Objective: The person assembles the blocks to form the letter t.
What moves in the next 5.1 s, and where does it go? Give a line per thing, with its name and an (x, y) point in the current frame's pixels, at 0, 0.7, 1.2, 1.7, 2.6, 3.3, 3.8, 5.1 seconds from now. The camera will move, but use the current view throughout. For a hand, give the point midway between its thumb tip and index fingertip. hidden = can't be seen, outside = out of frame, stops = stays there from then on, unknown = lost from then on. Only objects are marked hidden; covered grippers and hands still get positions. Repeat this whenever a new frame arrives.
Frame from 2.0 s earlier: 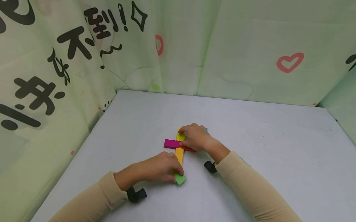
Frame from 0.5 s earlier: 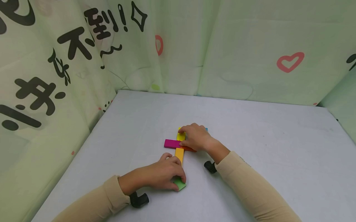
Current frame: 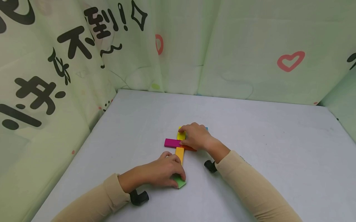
blue rectangular block: (206, 129) (206, 129) (206, 129) (206, 129) (206, 129) (206, 129) (206, 129) (199, 130)
left hand: (186, 183) (187, 184) (186, 184) (186, 183) (185, 174) (183, 151) stops

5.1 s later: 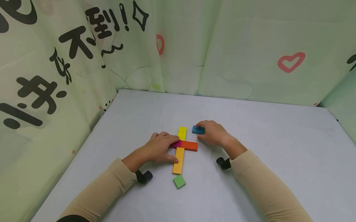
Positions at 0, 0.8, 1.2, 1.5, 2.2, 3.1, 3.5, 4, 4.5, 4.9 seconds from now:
blue rectangular block: (199, 130) (199, 131) (200, 131) (200, 133) (196, 145) (196, 157) (197, 161) (197, 163) (195, 165) (195, 168)
right hand: (201, 131) (202, 129) (203, 129) (204, 131) (200, 142) (200, 155) (200, 159) (200, 161) (198, 163) (197, 166)

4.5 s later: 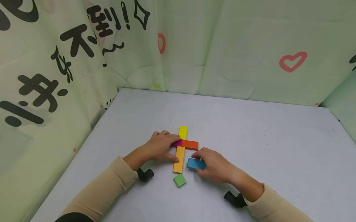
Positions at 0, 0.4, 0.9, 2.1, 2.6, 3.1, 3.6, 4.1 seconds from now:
blue rectangular block: (196, 165) (195, 168) (194, 172) (195, 181) (195, 184) (196, 187) (195, 190) (194, 190)
right hand: (199, 163) (197, 166) (197, 171) (196, 180) (197, 184) (197, 186) stops

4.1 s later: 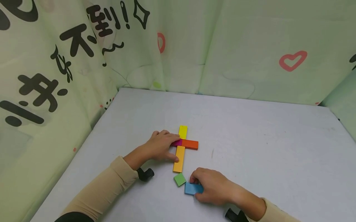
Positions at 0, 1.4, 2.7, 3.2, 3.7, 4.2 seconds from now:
right hand: (196, 188) (196, 188) (213, 157) stops

